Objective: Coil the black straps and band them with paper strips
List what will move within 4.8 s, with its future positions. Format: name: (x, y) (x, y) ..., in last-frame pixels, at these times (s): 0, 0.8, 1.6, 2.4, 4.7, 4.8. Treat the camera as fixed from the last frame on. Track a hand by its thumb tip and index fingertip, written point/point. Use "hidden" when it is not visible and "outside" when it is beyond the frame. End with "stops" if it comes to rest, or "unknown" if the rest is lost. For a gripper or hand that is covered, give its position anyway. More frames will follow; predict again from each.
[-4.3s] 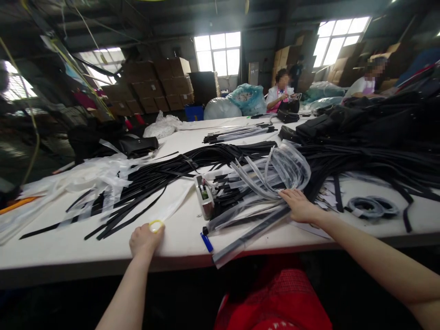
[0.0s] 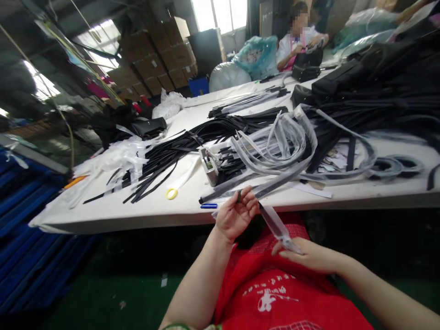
black strap in clear sleeve: (276, 225) (298, 233) (295, 220) (283, 223) (263, 235) (262, 233)
left hand: (240, 192)/(250, 191) (296, 222)/(301, 246) (286, 206)/(302, 230) (277, 196)/(294, 209) (266, 224)/(265, 240) (257, 213)/(265, 234)
right hand: (279, 255)/(274, 258) (293, 237)/(288, 229) (290, 239)/(283, 231) (276, 250)/(274, 259) (262, 227)/(259, 238) (265, 225)/(256, 234)

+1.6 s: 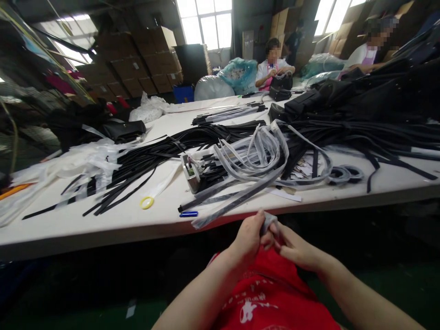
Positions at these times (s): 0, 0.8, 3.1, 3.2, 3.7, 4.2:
black strap in clear sleeve: (269, 223) (259, 227) (241, 242) (241, 239) (251, 243) (253, 237)
left hand: (260, 210)/(275, 232) (253, 201)/(268, 213) (244, 229)/(243, 246) (235, 219)/(244, 239) (253, 239)/(251, 222) (249, 222)/(249, 226)
right hand: (265, 242)/(260, 235) (253, 254)/(252, 264) (241, 233)/(238, 245) (244, 231)/(236, 241) (256, 250)/(258, 246) (255, 243)/(257, 240)

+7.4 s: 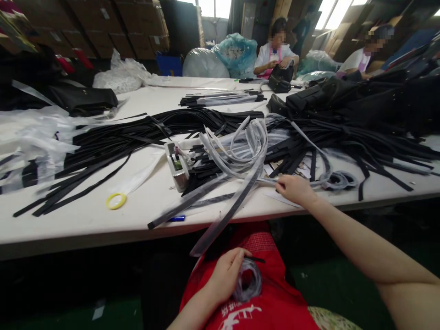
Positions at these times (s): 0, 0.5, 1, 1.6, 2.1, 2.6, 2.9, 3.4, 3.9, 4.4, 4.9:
black strap in clear sleeve: (246, 280) (250, 286) (250, 285) (248, 286) (248, 285) (251, 291) (256, 296) (259, 295) (262, 295) (245, 296) (216, 277)
white paper strip: (280, 198) (277, 195) (263, 252) (267, 272) (271, 300) (261, 279) (256, 269) (257, 265) (258, 273) (246, 279) (215, 270)
left hand: (243, 251)/(250, 259) (247, 257)/(253, 262) (243, 257)/(251, 260) (244, 257)/(252, 260) (243, 257)/(249, 260) (247, 264)/(255, 266) (260, 282)/(263, 284) (256, 272)/(258, 284) (259, 278)/(253, 270) (252, 293)/(253, 283) (217, 285)/(223, 265)
right hand: (277, 184)/(280, 187) (282, 199)/(279, 199) (270, 254)/(257, 241) (272, 266)/(269, 277) (265, 301)/(258, 292) (254, 280)/(254, 278) (254, 257)/(258, 263) (257, 260)/(261, 272) (261, 279)/(258, 279) (266, 296)/(242, 277) (190, 178)/(189, 180)

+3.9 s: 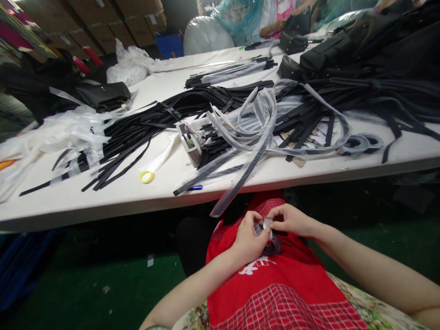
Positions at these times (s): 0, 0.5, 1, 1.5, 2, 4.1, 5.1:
black strap in clear sleeve: (269, 238) (256, 236) (236, 222) (228, 217) (220, 212) (377, 132) (367, 119)
black strap in clear sleeve: (254, 160) (254, 160) (254, 160) (254, 160) (254, 160) (254, 160) (266, 161)
white paper strip: (266, 225) (255, 228) (227, 223) (221, 219) (214, 215) hidden hidden
left hand: (267, 227)/(261, 222) (258, 233)/(260, 229) (230, 229)/(236, 219) unknown
right hand: (267, 227)/(266, 228) (273, 239)/(251, 225) (200, 150)/(200, 153) (183, 147)/(186, 149) (194, 174)/(197, 178) (355, 138)/(364, 139) (272, 128)/(272, 132)

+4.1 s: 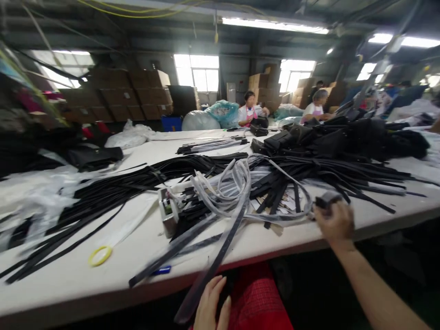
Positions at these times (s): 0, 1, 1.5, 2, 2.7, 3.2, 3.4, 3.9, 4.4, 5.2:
black strap in clear sleeve: (329, 202) (320, 187) stops
black strap in clear sleeve: (230, 235) (243, 232) (308, 271) outside outside outside outside (254, 304) (257, 311) (273, 307)
right hand: (313, 209)/(321, 210) (247, 196)/(248, 200) unknown

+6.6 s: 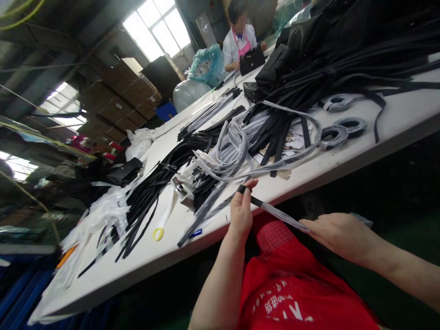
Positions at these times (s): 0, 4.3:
black strap in clear sleeve: (282, 216) (244, 219)
left hand: (248, 191)/(255, 182) (241, 228)/(254, 225)

